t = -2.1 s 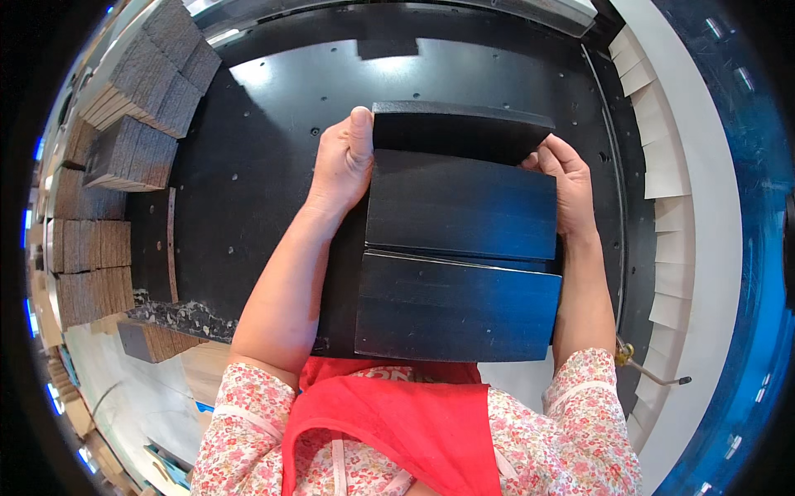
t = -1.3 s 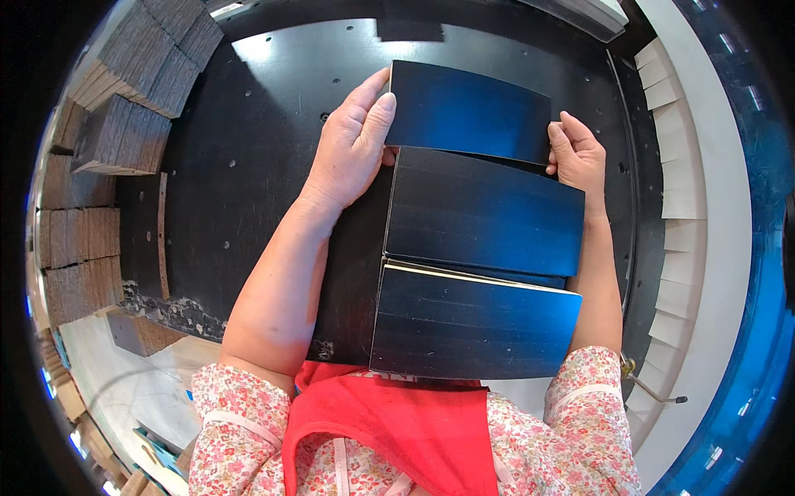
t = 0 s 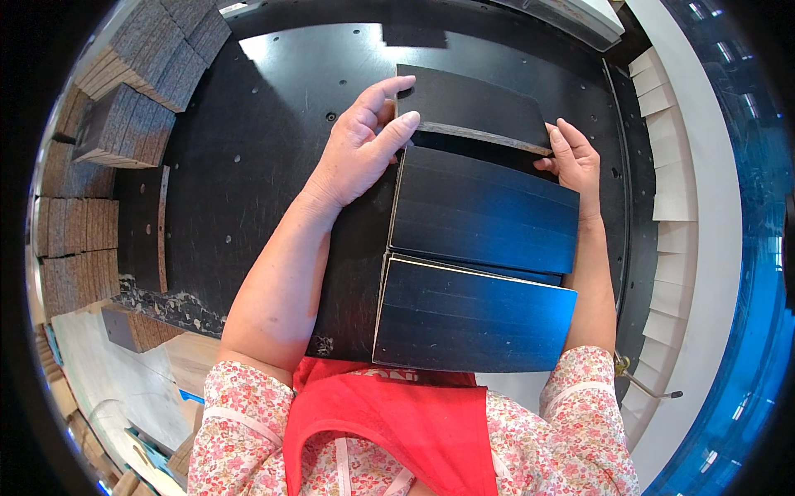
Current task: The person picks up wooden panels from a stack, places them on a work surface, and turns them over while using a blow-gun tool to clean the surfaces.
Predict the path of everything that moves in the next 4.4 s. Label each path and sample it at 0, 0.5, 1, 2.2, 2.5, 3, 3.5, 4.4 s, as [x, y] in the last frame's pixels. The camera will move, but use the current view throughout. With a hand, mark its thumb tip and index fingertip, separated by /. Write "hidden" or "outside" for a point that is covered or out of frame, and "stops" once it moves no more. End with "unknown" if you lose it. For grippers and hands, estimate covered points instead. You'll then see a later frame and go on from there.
plain black wooden panel: [472, 109] [478, 106] [524, 72] [540, 77] [550, 106] [514, 90] [551, 95] [551, 87]
black panel with two holes: hidden hidden hidden hidden [619, 64] [619, 64] [468, 7] [403, 50]
left hand: [415, 118]/[413, 81] [414, 127]/[424, 89] [392, 101]/[399, 70] [403, 107]/[408, 84] [426, 108]/[432, 84] [396, 96]/[401, 79] [437, 28]/outside [368, 102]/[354, 69]
right hand: [554, 132]/[549, 118] [553, 138]/[552, 110] [564, 131]/[569, 121] [589, 137]/[591, 123] [608, 157]/[606, 140] [537, 130]/[535, 122] [542, 129]/[559, 116] [552, 121]/[558, 111]

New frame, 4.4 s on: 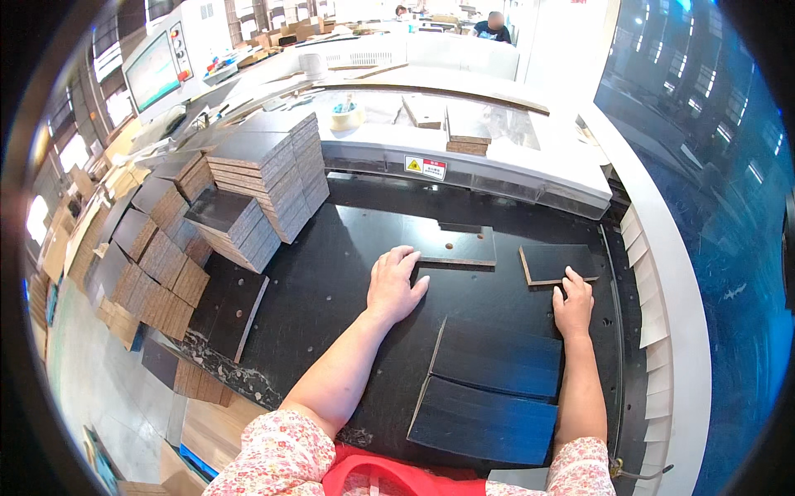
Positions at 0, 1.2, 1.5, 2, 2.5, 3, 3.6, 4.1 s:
plain black wooden panel: [556, 263] [557, 264] [569, 235] [590, 219] [590, 219] [588, 218] [586, 221] [582, 215]
black panel with two holes: [450, 244] [453, 241] [454, 240] [453, 235] [452, 236] [450, 236] [459, 242] [497, 247]
right hand: [557, 291]/[563, 282] [552, 290]/[560, 282] [561, 256]/[572, 253] [580, 230]/[590, 236] [558, 232]/[563, 234] [563, 231]/[566, 234] [556, 234]/[561, 229] [500, 274]/[512, 221]

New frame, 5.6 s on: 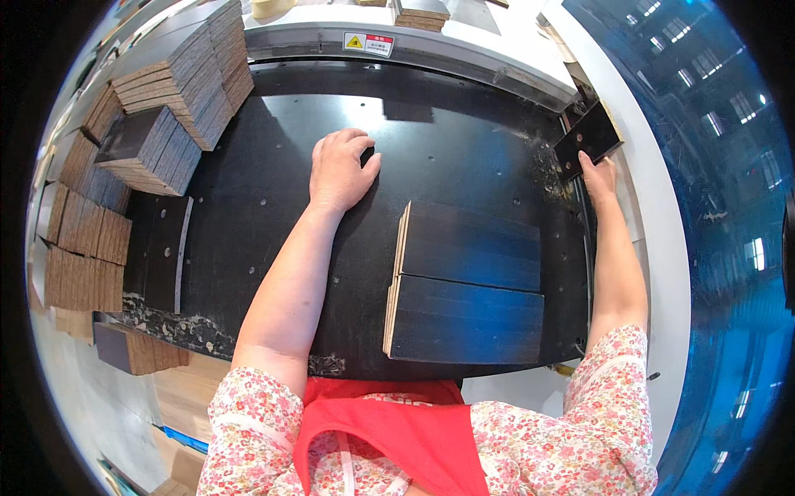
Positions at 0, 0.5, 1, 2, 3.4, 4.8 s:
black panel with two holes: [588, 140] [591, 136] [550, 132] [515, 145] [540, 142] [161, 250]
left hand: [376, 155]/[370, 143] [375, 155]/[371, 144] [375, 154]/[369, 145] [376, 154]/[371, 144] [381, 151]/[373, 140] [146, 291]/[132, 299]
right hand: [581, 151]/[587, 151] [580, 149]/[587, 149] [563, 155]/[567, 146] [540, 159]/[540, 160] [538, 157]/[539, 157] [426, 185]/[424, 178]

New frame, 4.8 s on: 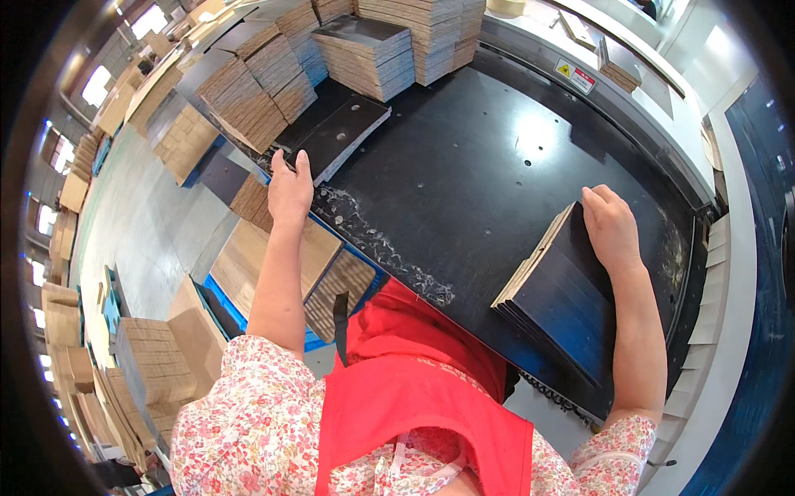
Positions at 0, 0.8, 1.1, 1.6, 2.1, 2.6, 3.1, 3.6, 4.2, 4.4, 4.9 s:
black panel with two holes: [335, 131] [340, 129] [341, 128] [374, 135] [378, 118] [380, 117] [399, 114] [391, 114] [377, 117] stops
black panel with two holes: [340, 141] [340, 141] [345, 136] [377, 145] [379, 128] [382, 127] [402, 123] [393, 124] [378, 127] stops
left hand: [303, 151]/[279, 152] [337, 163]/[302, 135] [340, 167]/[306, 129] [342, 172]/[350, 118] [353, 149]/[324, 106] [358, 147]/[338, 102] [385, 147]/[361, 106] [367, 145]/[358, 101] [345, 145]/[332, 115] [351, 144]/[336, 105] [369, 145]/[346, 100]

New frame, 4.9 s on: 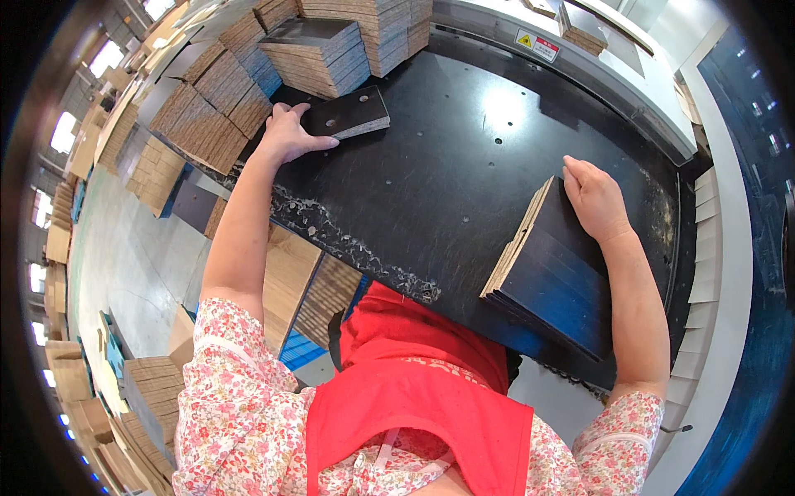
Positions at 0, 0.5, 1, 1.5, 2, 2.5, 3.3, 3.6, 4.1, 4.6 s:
plain black wooden panel: [571, 242] [571, 242] [571, 242] [571, 242] [581, 205] [583, 197] [589, 194] [586, 195] [587, 212] [600, 202]
left hand: [331, 147]/[302, 105] [330, 146]/[311, 103] [377, 147]/[367, 103] [510, 224]/[517, 192] [532, 198]/[533, 175] [539, 178]/[544, 148] [533, 166]/[543, 156] [531, 158]/[543, 140] [533, 153]/[542, 151] [533, 155]/[531, 150]
right hand: [566, 171]/[565, 162] [567, 171]/[566, 162] [564, 172]/[565, 164] [649, 252]/[648, 245] [644, 234]/[644, 224] [630, 229]/[637, 213] [656, 242]/[667, 220] [648, 231]/[662, 210] [652, 236]/[650, 221] [655, 239]/[654, 220]

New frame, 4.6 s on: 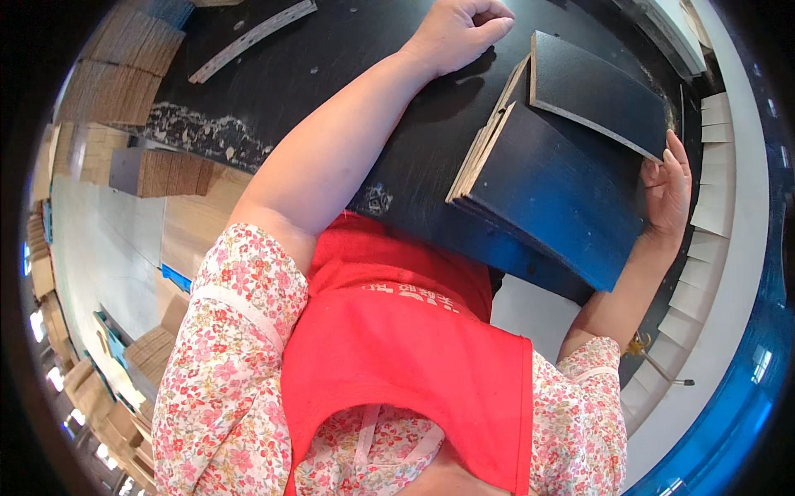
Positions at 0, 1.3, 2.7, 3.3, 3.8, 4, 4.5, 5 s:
plain black wooden panel: [596, 94] [584, 100] [580, 116] [580, 117] [580, 116] [579, 115] [572, 118] [573, 122]
left hand: [510, 27]/[508, 22] [498, 47]/[491, 44] [502, 15]/[496, 18] stops
right hand: [664, 150]/[663, 127] [645, 145]/[639, 131] [644, 156]/[635, 135] stops

